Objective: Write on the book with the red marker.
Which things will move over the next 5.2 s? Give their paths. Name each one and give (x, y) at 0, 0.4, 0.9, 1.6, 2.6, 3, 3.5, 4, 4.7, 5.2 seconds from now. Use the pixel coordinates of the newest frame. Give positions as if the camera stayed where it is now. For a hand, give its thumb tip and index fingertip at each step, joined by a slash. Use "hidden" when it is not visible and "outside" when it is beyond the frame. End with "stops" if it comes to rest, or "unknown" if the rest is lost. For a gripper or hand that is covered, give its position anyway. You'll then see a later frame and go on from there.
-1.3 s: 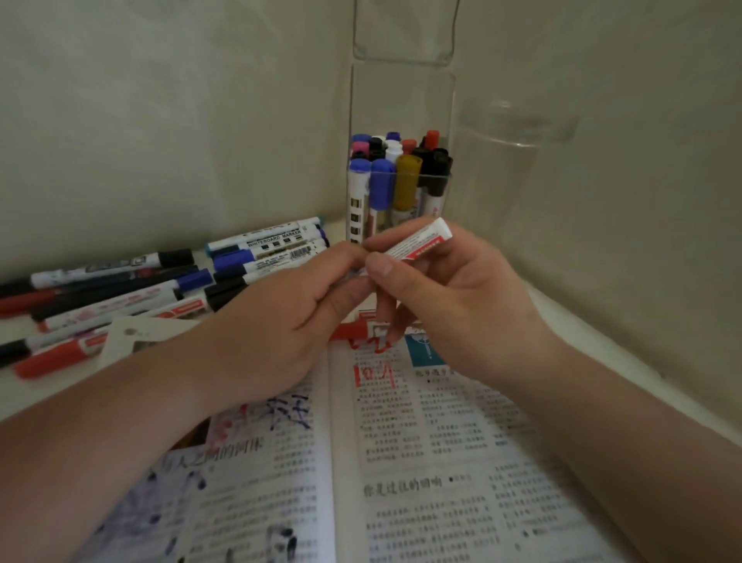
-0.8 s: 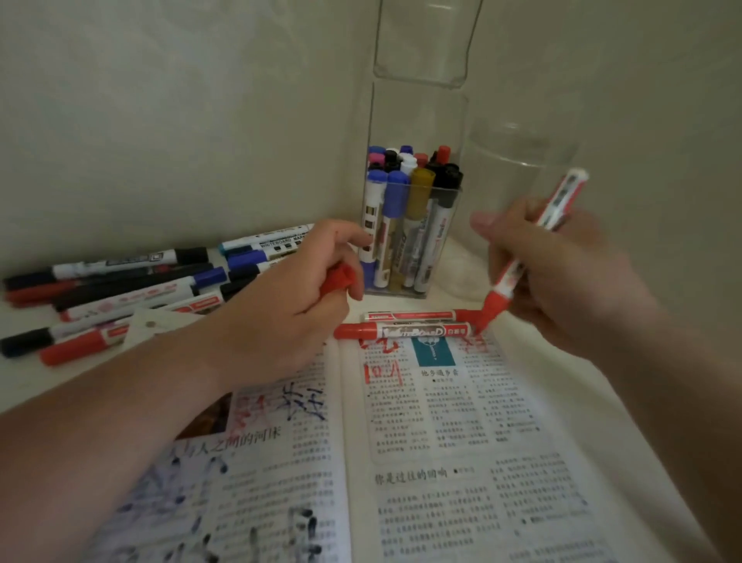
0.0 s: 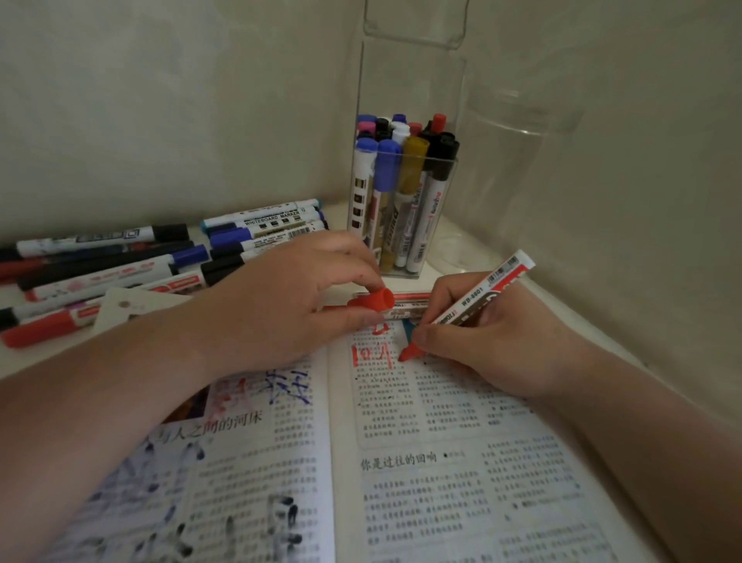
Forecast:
red marker with white barrel: (470, 304) (473, 291) (479, 297) (502, 294) (531, 264) (495, 261) (420, 279) (421, 283) (481, 291) (430, 324)
red marker cap: (372, 302) (372, 316) (374, 316) (376, 317) (388, 321) (393, 324) hidden hidden (416, 301) (372, 329)
left hand: (385, 309)/(394, 290) (388, 327)/(396, 310) (386, 329)/(397, 309) (392, 332)/(401, 311) (398, 336)/(405, 312) (404, 341)/(409, 320) (412, 352)/(406, 337) (412, 347)/(411, 335) (379, 321)/(400, 265) (391, 346)/(409, 288)
right hand: (412, 333)/(426, 336) (424, 324)/(437, 333) (425, 334)/(445, 340) (441, 323)/(458, 328) (458, 305)/(464, 281) (435, 304)/(437, 292) (390, 309)/(384, 295) (387, 311)/(390, 303) (510, 283)/(460, 289) (449, 338)/(452, 321)

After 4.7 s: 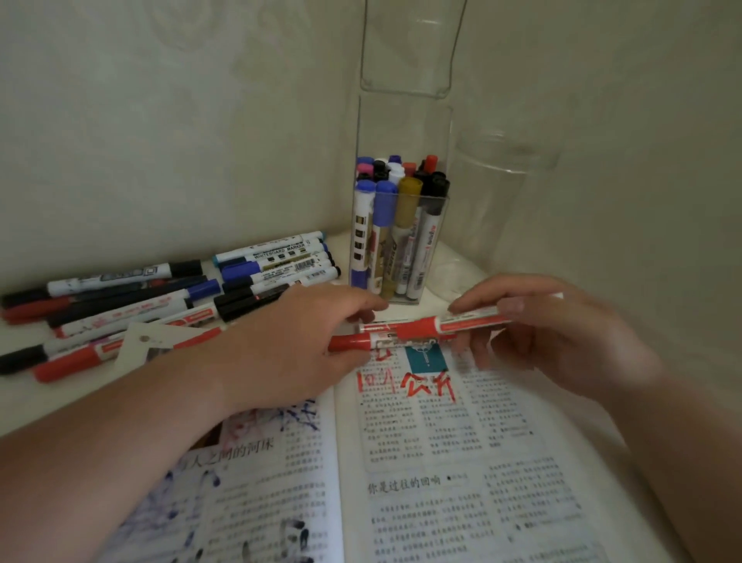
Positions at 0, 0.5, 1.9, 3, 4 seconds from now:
red marker with white barrel: (475, 318) (430, 350) (529, 251) (420, 301) (420, 308)
red marker cap: (415, 329) (375, 356) (482, 305) (403, 363) (394, 356)
pair of red markers: (385, 334) (385, 334) (390, 275) (396, 261) (395, 304)
left hand: (381, 348)/(400, 294) (393, 372)/(409, 316) (386, 314)/(385, 306) (421, 336)/(430, 301) (417, 398)/(407, 343)
right hand: (501, 311)/(456, 316) (449, 362)/(451, 346) (485, 287)/(490, 290) (367, 296)/(381, 267) (379, 293)/(393, 300)

